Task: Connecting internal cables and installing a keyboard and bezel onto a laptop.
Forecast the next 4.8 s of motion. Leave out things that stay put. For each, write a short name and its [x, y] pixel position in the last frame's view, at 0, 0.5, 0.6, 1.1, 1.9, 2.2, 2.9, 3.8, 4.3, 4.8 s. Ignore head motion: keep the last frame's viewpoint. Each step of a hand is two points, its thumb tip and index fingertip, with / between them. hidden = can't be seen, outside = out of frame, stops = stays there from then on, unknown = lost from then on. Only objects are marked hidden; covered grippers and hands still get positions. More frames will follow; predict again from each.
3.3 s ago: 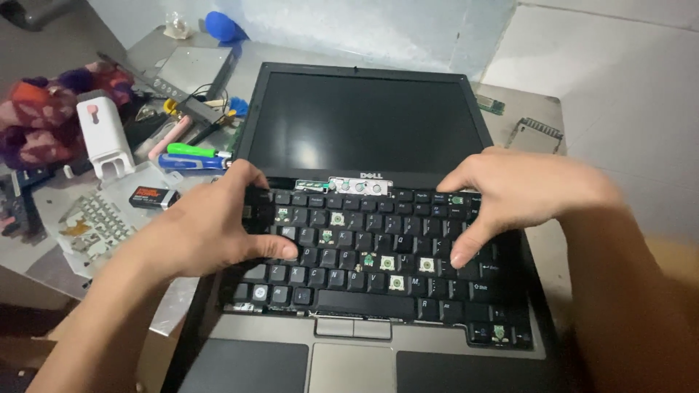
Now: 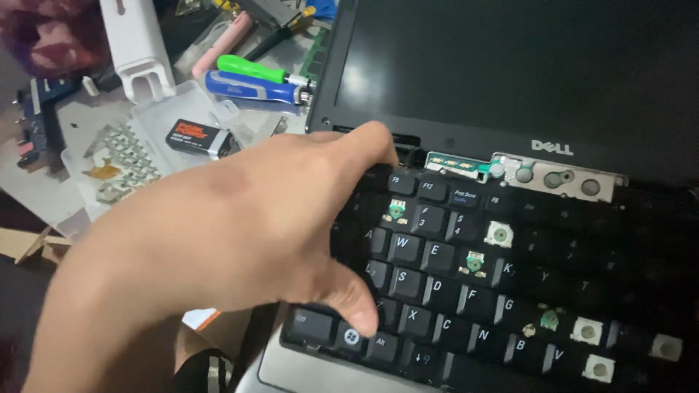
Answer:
black laptop keyboard with missing keys: [513, 289] [515, 292] [514, 289] [502, 298] [496, 297] [496, 304] [500, 290] [487, 291] [499, 299] [493, 291]
left hand: [368, 339]/[344, 201] [372, 352]/[355, 214] [375, 346]/[356, 213] [361, 329]/[384, 179] [371, 337]/[362, 236] [367, 335]/[367, 200] [428, 384]/[472, 231] [420, 368]/[447, 227] [415, 366]/[439, 225] [437, 346]/[412, 251]

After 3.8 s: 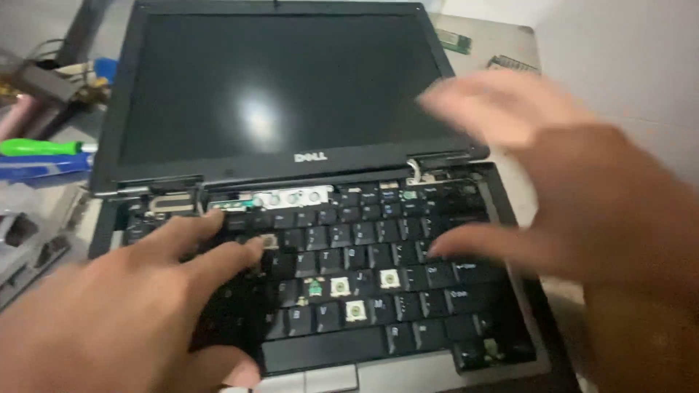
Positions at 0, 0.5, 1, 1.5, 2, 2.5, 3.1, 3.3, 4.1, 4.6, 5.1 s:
black laptop keyboard with missing keys: [322, 278] [323, 284] [313, 283] [304, 299] [348, 290] [313, 261] [330, 269] [333, 276] [331, 287] stops
long gray and black button bezel strip: [38, 79] [38, 79] [38, 79] [38, 79] [38, 79] outside outside [251, 13] [296, 33] outside [191, 24]
thin black wire: [54, 65] [54, 65] [54, 65] [54, 65] [54, 65] outside outside [36, 83] outside outside outside
left hand: [258, 365]/[265, 237] [259, 365]/[253, 237] [257, 340]/[221, 267] [233, 347]/[210, 287] [238, 333]/[218, 269] [237, 339]/[214, 258] [220, 351]/[212, 253] [209, 347]/[185, 300] outside outside outside
right hand: [439, 255]/[423, 94] [367, 324]/[316, 239] [338, 346]/[267, 252] [294, 339]/[206, 264] [244, 297]/[226, 225] [56, 129]/[29, 73] outside outside outside outside outside

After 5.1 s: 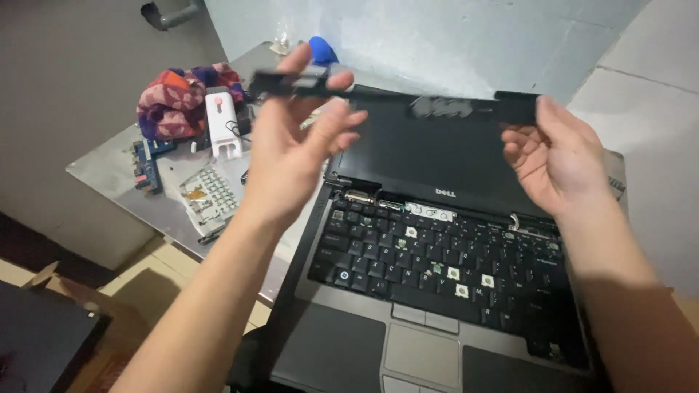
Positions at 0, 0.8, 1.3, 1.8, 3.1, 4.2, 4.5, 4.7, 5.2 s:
long gray and black button bezel strip: [399, 100] [347, 111] [360, 112] [357, 116] [369, 147] [422, 50] [476, 157] [463, 187] [448, 205]
left hand: [345, 106]/[315, 52] [275, 95]/[272, 97] [296, 92]/[293, 93] [293, 96]/[289, 97] [292, 133]/[271, 117] [405, 188]/[418, 170] [348, 174]/[355, 161] [360, 178]/[365, 166] [351, 184]/[355, 171]
right hand: [538, 102]/[536, 105] outside/[674, 196] unknown

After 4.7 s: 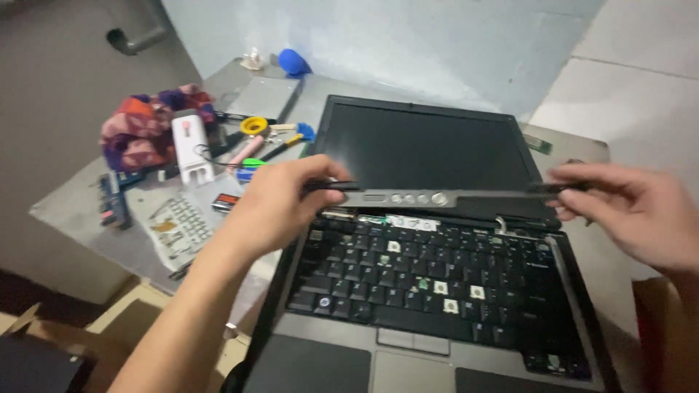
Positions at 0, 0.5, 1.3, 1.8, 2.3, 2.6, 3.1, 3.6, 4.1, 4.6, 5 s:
long gray and black button bezel strip: [448, 198] [433, 216] [445, 220] [451, 222] [452, 219] [443, 216] [450, 216] [422, 217] [389, 207] [375, 199] [377, 200]
left hand: [340, 196]/[344, 183] [333, 202]/[336, 187] [333, 203]/[325, 188] [321, 199]/[330, 190] [316, 196]/[327, 192] [326, 201]/[323, 192] [301, 189]/[319, 185] [286, 183]/[326, 184] [284, 187]/[328, 185] [281, 191]/[323, 182] [280, 192]/[321, 182]
right hand: [565, 200]/[554, 169] [543, 239]/[532, 220] [567, 228]/[556, 211] [571, 230]/[561, 214] [581, 203]/[573, 199] [542, 222]/[541, 214] [550, 220]/[542, 215] [456, 261]/[449, 218] [379, 210]/[418, 233] [399, 213]/[361, 183] [399, 218]/[359, 201]

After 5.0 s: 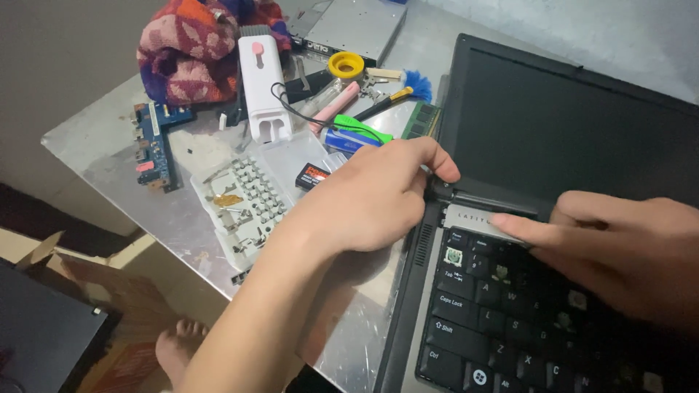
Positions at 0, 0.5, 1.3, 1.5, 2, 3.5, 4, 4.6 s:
long gray and black button bezel strip: [544, 231] [538, 228] [560, 241] [540, 218] [530, 220] [551, 239] [591, 246] [565, 239]
left hand: [394, 194]/[450, 185] [393, 192]/[448, 186] [436, 227]/[451, 186] [438, 227]/[454, 184] [436, 227]/[452, 182] [459, 224]/[439, 191] [462, 218]/[425, 155] [460, 215]/[430, 167]
right hand: [548, 253]/[491, 216] [546, 260]/[494, 217] [529, 270]/[482, 217] [552, 247]/[497, 207] [551, 261]/[492, 215] [508, 271]/[493, 224] [544, 259]/[510, 243] [572, 252]/[547, 241]

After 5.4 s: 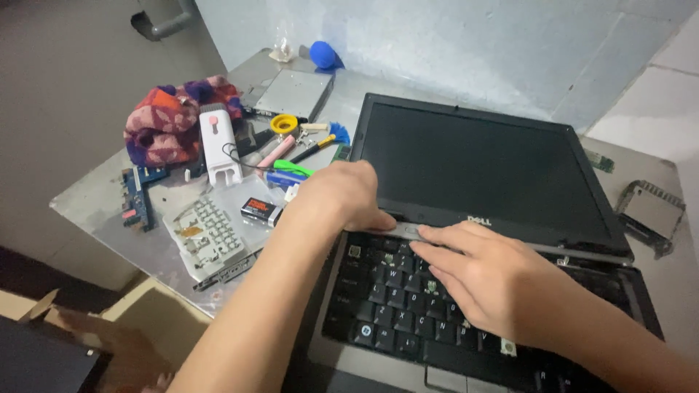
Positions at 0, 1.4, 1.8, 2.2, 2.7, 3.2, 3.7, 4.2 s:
open Dell laptop: [476, 240] [466, 241] [462, 243] [466, 244] [464, 244] [465, 244] [475, 243] [475, 243]
right hand: [437, 274]/[414, 249] [624, 211]/[625, 195] [609, 214]/[618, 202] [596, 232]/[586, 211] [604, 247]/[572, 216] [618, 263]/[581, 202] [601, 222]/[586, 186] [427, 303]/[415, 252]

